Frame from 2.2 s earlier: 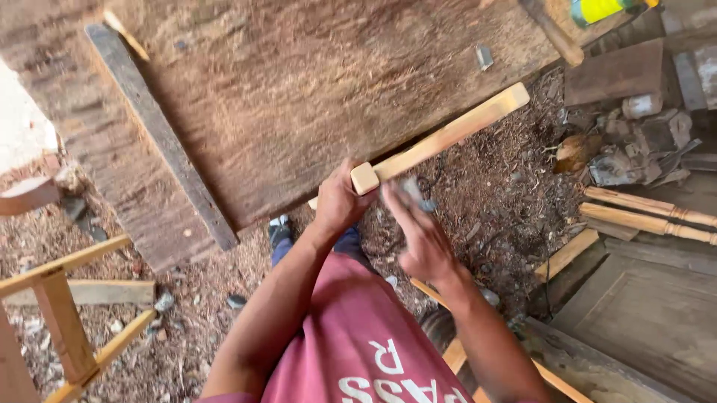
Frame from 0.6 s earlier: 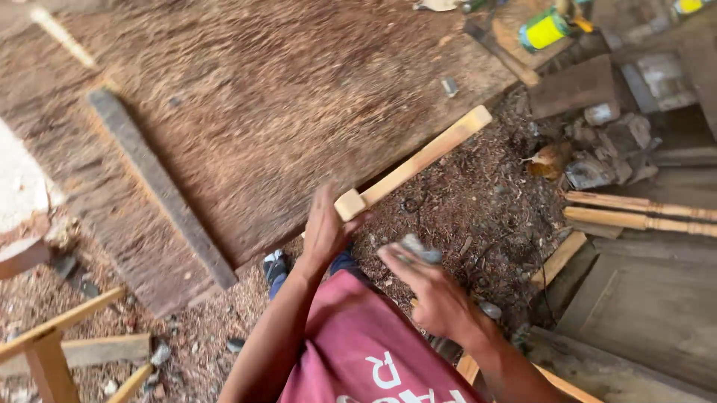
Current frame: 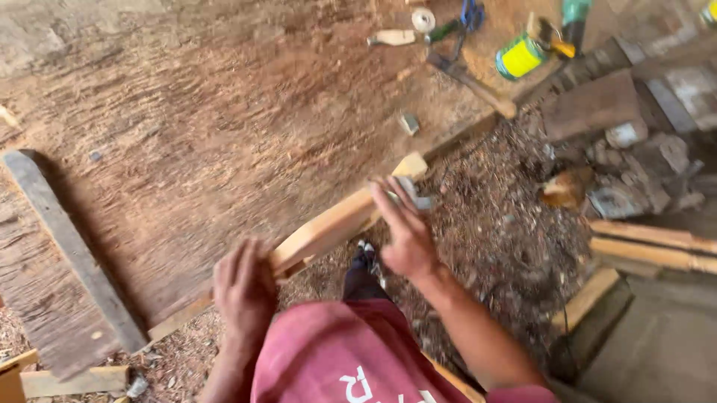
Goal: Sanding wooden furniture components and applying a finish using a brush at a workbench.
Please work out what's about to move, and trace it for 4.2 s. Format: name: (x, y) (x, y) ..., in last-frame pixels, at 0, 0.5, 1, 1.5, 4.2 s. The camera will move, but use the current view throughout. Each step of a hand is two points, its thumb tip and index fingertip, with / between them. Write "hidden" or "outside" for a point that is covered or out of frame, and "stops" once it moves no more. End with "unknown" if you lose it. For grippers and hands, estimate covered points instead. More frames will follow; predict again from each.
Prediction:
wooden chair back frame: (330, 229) (333, 218) (373, 192) (314, 227) (340, 225)
crumpled gray sandpaper: (410, 194) (458, 86) (441, 94) stops
yellow-handled paintbrush: (552, 41) (552, 41) (552, 41) (546, 36) (476, 213)
left hand: (259, 254)/(255, 236) (356, 207)/(316, 201) (410, 155)/(386, 162) (402, 167)/(393, 163) unknown
right hand: (391, 218)/(372, 186) (473, 106)/(463, 74) (581, 48)/(578, 37) (564, 35)/(571, 39) (504, 216)/(499, 212)

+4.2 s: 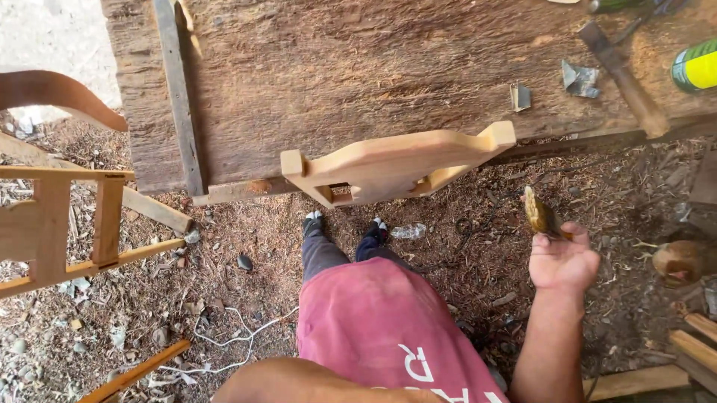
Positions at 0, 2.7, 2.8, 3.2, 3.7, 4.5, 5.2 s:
yellow-handled paintbrush: (546, 221) (509, 247) (509, 255) (503, 247) (525, 225) (315, 173) (315, 168)
right hand: (578, 238)/(573, 230) (530, 256)/(525, 256) (532, 257)/(526, 257) (527, 253)/(520, 253) (553, 241)/(533, 220) (324, 178)/(303, 162) (319, 153)/(312, 161)

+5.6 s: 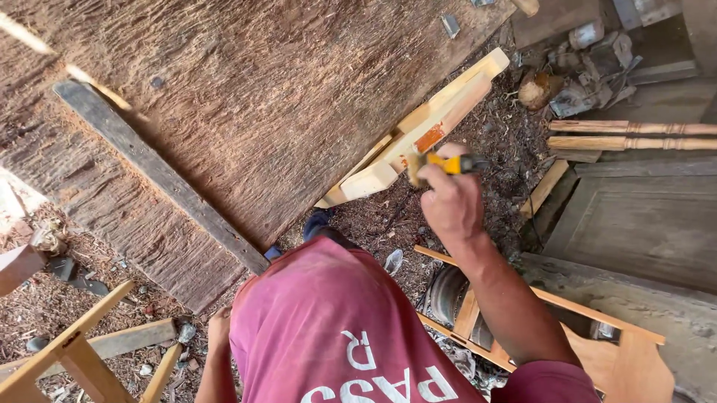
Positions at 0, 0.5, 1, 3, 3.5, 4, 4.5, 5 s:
wooden chair back frame: (420, 129) (420, 129) (420, 129) (420, 129) (420, 129) (420, 129) (420, 129) (447, 154)
yellow-handled paintbrush: (444, 166) (439, 154) (425, 159) (447, 165) (529, 63) (539, 54) (514, 69) (539, 102)
right hand: (423, 155)/(420, 169) (434, 166)/(421, 174) (412, 157)/(418, 178) (457, 158)/(439, 176) (521, 76)/(509, 69) (517, 72)/(511, 70) (515, 74)/(504, 87) (532, 102)/(525, 108)

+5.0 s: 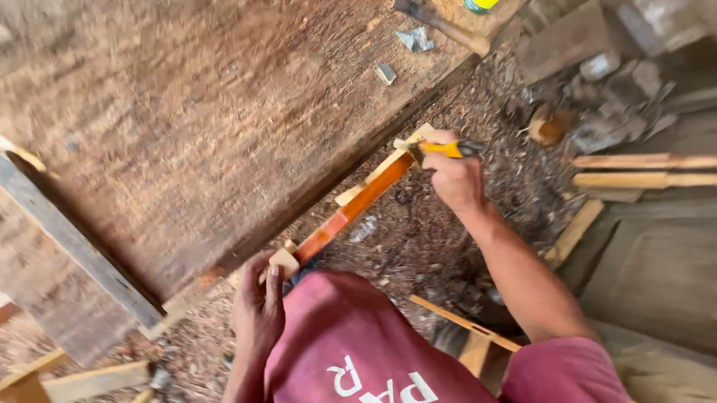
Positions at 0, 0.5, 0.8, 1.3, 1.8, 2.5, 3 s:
wooden chair back frame: (356, 204) (360, 206) (362, 207) (364, 201) (361, 202) (357, 207) (376, 178)
yellow-handled paintbrush: (439, 149) (431, 172) (426, 145) (487, 113) (485, 99) (471, 126) (341, 255)
left hand: (272, 268)/(275, 255) (284, 277)/(279, 261) (283, 278)/(279, 264) (283, 277)/(281, 262) (280, 276)/(276, 257) (280, 276)/(279, 254) (302, 275)/(276, 250)
right hand: (432, 149)/(426, 155) (429, 173)/(429, 166) (426, 147)/(425, 150) (477, 118)/(470, 136) (472, 108)/(470, 127) (463, 129)/(467, 148) (324, 259)/(321, 283)

